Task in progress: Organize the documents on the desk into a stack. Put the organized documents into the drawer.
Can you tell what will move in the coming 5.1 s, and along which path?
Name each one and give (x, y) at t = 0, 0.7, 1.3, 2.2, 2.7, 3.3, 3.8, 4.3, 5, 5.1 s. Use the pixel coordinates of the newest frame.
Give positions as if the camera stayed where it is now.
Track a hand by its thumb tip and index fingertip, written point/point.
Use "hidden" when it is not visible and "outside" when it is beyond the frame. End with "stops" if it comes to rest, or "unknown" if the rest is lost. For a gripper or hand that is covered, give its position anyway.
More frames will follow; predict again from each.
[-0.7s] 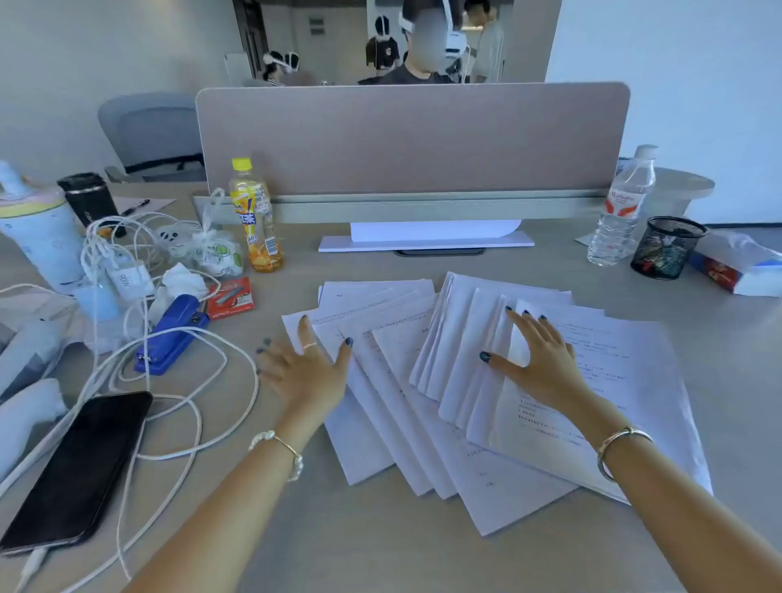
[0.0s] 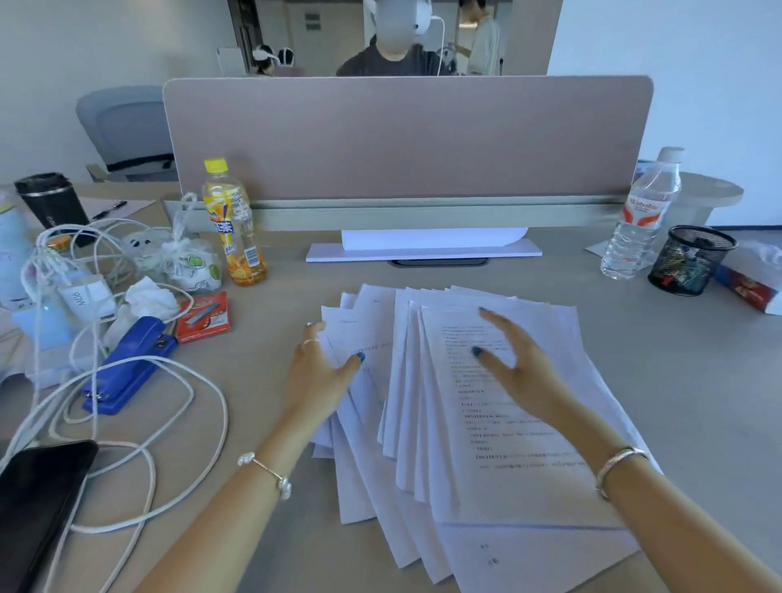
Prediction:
stack of white printed documents: (464, 422) (452, 429) (479, 171) (522, 133) (460, 295) (447, 230) (461, 269) (699, 306) outside outside
left hand: (361, 352)/(326, 322) (384, 384)/(364, 377) (400, 200)/(361, 147) (412, 197)/(398, 140) (405, 278)/(397, 246) (404, 287)/(394, 257) (437, 326)/(431, 313) (642, 350)/(632, 344) outside outside
right hand: (475, 348)/(482, 306) (485, 385)/(495, 342) (542, 229)/(543, 208) (586, 218)/(622, 163) (529, 268)/(535, 250) (503, 282)/(506, 276) (505, 344)/(509, 348) outside outside outside

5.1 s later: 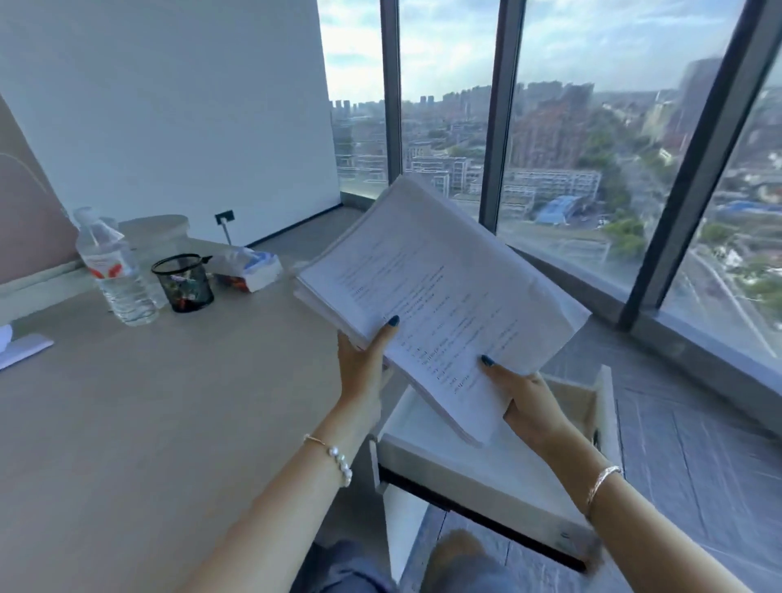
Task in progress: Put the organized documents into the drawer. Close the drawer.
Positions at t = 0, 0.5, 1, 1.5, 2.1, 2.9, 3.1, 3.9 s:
stack of white printed documents: (440, 300) (551, 361) (507, 398) (479, 421) (479, 421) (479, 421) (479, 421) hidden
light gray desk drawer: (495, 465) (495, 465) (495, 465) (495, 465) (495, 452) (443, 421) (436, 421) (422, 416)
left hand: (401, 324)/(374, 310) (444, 315)/(439, 308) (440, 314)/(435, 307) (439, 309)/(438, 317) (440, 306)/(439, 313) (436, 304)/(436, 313) (435, 303)/(436, 312) (430, 298)/(431, 307)
right hand: (483, 364)/(475, 345) (612, 407)/(600, 398) (555, 424)/(550, 417) (523, 425)/(550, 382) (567, 418)/(584, 377) (467, 390)/(478, 353) (443, 390)/(463, 353) (421, 418)/(440, 368)

